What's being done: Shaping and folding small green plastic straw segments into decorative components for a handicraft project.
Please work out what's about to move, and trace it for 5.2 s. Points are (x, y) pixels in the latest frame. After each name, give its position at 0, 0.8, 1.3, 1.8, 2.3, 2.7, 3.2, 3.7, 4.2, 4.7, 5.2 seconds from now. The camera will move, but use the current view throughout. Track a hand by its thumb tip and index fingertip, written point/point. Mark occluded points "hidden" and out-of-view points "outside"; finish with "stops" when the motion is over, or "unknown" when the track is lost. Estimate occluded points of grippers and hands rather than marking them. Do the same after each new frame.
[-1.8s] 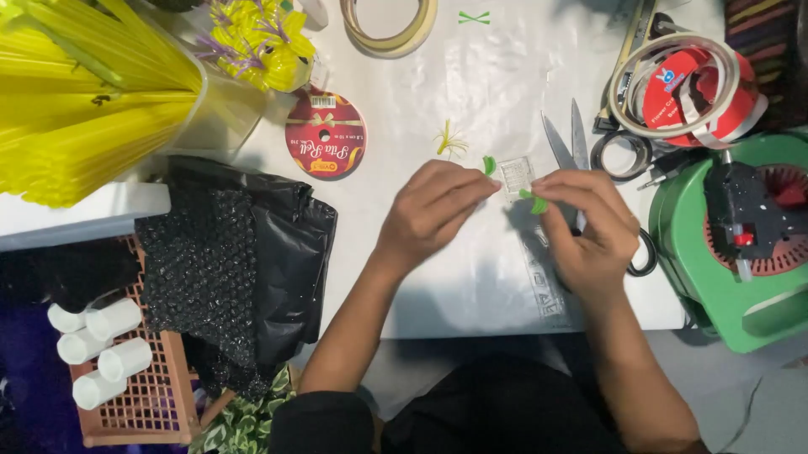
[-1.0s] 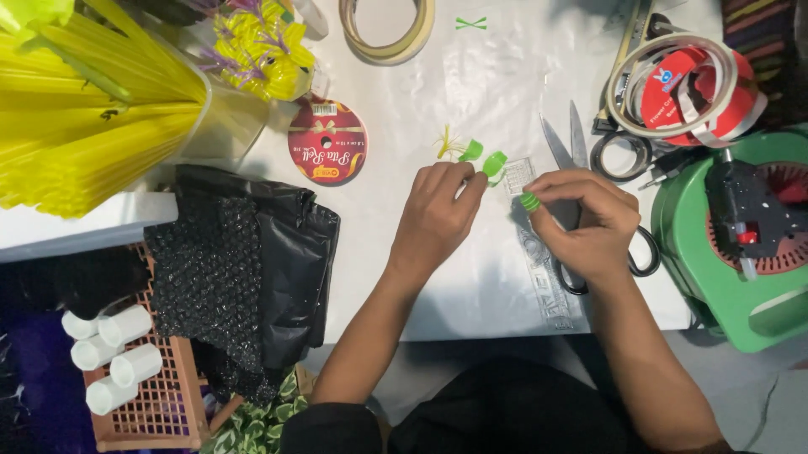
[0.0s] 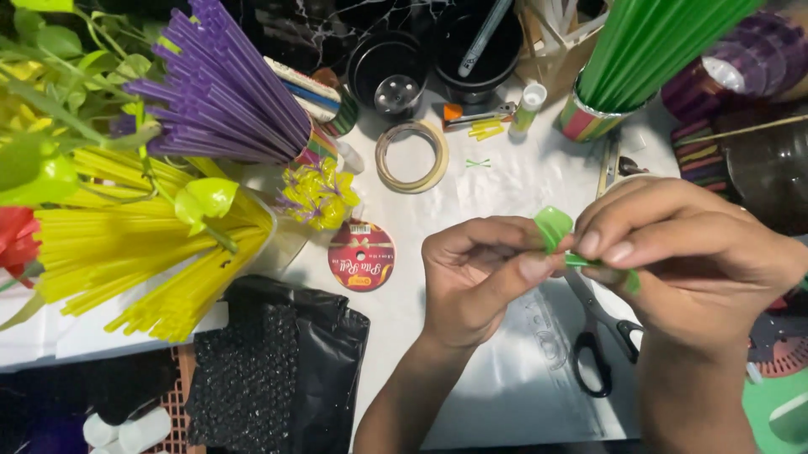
small green straw piece: (552, 228) (567, 242) (539, 204) (502, 200) (502, 195) (505, 194) (507, 189) (504, 187) (499, 191) (501, 180) (498, 171)
small green straw piece: (603, 269) (613, 268) (576, 212) (527, 202) (525, 200) (527, 198) (533, 197) (528, 190) (522, 194) (533, 185) (516, 206)
left hand: (545, 265)/(528, 247) (569, 289)/(553, 266) (533, 240)/(534, 222) (497, 223)/(497, 211) (499, 223)/(498, 209) (499, 220)/(500, 205) (495, 216)/(501, 202) (496, 215)/(500, 196) (495, 215)/(497, 197) (493, 212)/(493, 195) (489, 203)/(480, 187)
right hand: (594, 270)/(613, 254) (608, 262)/(612, 245) (554, 201)/(564, 191) (510, 198)/(517, 188) (506, 187)/(515, 182) (510, 183)/(519, 182) (515, 185)/(526, 180) (514, 177)/(525, 168) (510, 180)/(518, 172) (517, 180)/(527, 164) (511, 206)/(509, 190)

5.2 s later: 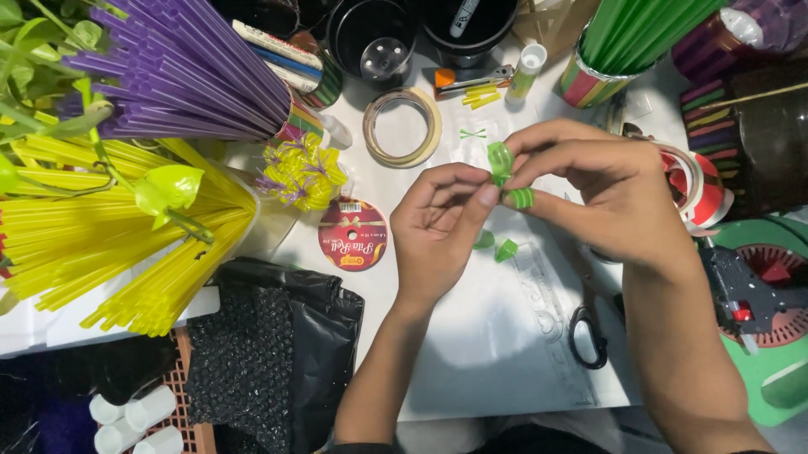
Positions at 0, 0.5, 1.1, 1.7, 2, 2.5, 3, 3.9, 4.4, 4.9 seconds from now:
small green straw piece: (500, 160) (510, 147) (488, 172) (508, 177) (507, 177) (506, 173) (501, 167) (503, 170) (498, 166) (501, 163)
small green straw piece: (519, 198) (495, 183) (535, 158) (532, 155) (529, 153) (526, 161) (522, 153) (525, 155) (516, 150) (516, 146)
left hand: (490, 194)/(481, 178) (486, 183)/(468, 179) (487, 194)/(475, 178) (499, 205)/(499, 184) (500, 204)/(501, 186) (497, 202)/(495, 181) (492, 196)/(491, 176) (495, 199)/(495, 178) (495, 197)/(488, 174) (499, 195)/(495, 171)
right hand: (514, 198)/(512, 182) (493, 174)/(497, 165) (524, 181)/(550, 141) (520, 172)/(544, 144) (514, 169)/(543, 137) (504, 169)/(536, 155) (506, 162)/(563, 117) (517, 164)/(581, 107) (508, 161)/(579, 118) (512, 162)/(564, 116)

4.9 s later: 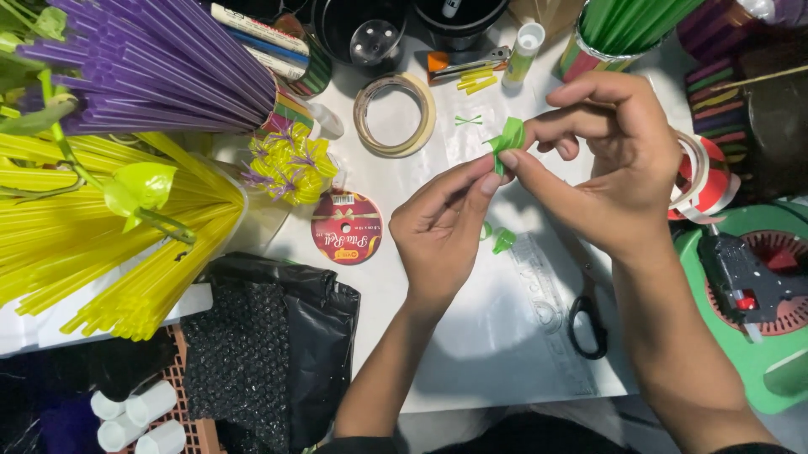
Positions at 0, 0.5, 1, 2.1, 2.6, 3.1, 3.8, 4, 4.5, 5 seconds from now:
right hand: (507, 150)/(562, 100) (503, 139)/(574, 98) (502, 147)/(570, 102) (498, 156)/(562, 72) (504, 161)/(562, 74) (511, 160)/(553, 76) (507, 162)/(553, 66) (515, 158)/(560, 60) (502, 154)/(560, 85) (501, 144)/(559, 86)

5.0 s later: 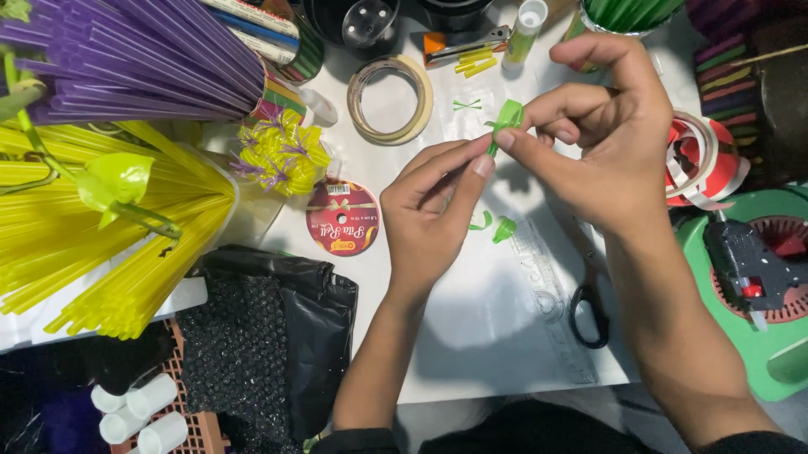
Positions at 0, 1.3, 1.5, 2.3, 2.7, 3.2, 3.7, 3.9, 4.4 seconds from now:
left hand: (484, 165)/(487, 141) (485, 161)/(478, 134) (486, 163)/(479, 136) (486, 163)/(478, 136) (484, 161)/(473, 134) (479, 159)/(471, 133) (480, 162)/(476, 136) stops
right hand: (500, 129)/(562, 66) (498, 123)/(564, 74) (498, 122)/(567, 78) (494, 123)/(557, 83) (492, 123)/(562, 89) (488, 127)/(552, 85) (490, 128)/(557, 73) stops

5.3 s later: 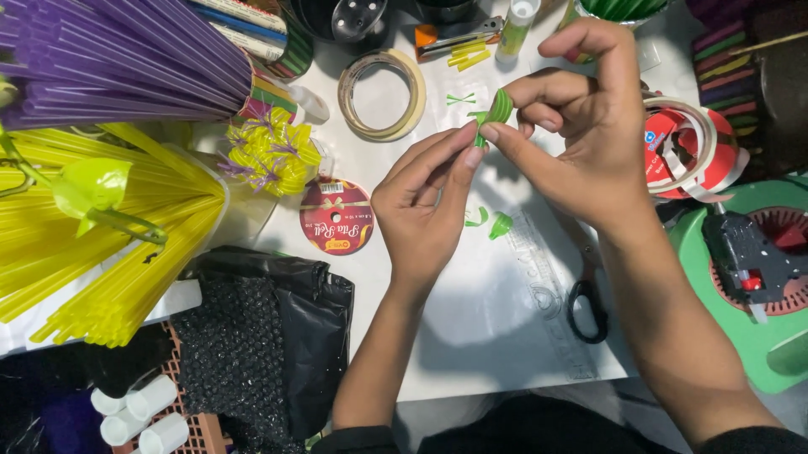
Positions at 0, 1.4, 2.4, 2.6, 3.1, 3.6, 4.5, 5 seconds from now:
left hand: (475, 157)/(470, 130) (469, 154)/(444, 117) stops
right hand: (484, 126)/(554, 62) (481, 131)/(540, 67) (488, 124)/(545, 75) (489, 124)/(542, 77) (488, 128)/(535, 87) stops

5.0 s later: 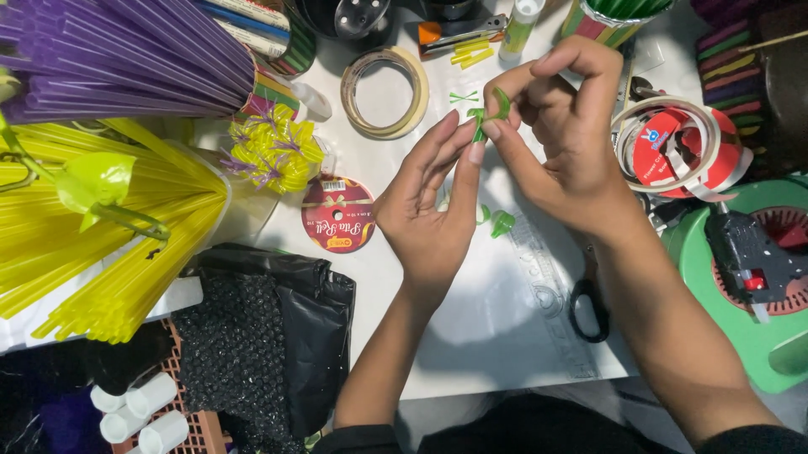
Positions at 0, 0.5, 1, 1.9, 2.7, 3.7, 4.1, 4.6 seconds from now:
small green straw piece: (478, 122) (479, 124) (479, 123) (479, 124) (503, 159) (506, 189) (526, 207) (531, 219)
small green straw piece: (501, 103) (501, 102) (502, 103) (497, 104) (534, 140) (517, 184) (539, 202) (551, 211)
left hand: (479, 156)/(452, 117) (479, 156)/(454, 115) (479, 157)/(455, 117) (480, 156)/(457, 119) (501, 194)/(474, 157) (491, 195)/(500, 178) (513, 219)/(518, 200) (524, 227)/(518, 214)
right hand: (492, 121)/(541, 82) (493, 119)/(540, 77) (491, 119)/(540, 74) (485, 120)/(550, 76) (510, 153)/(544, 120) (514, 192)/(530, 174) (565, 224)/(533, 191) (564, 236)/(565, 210)

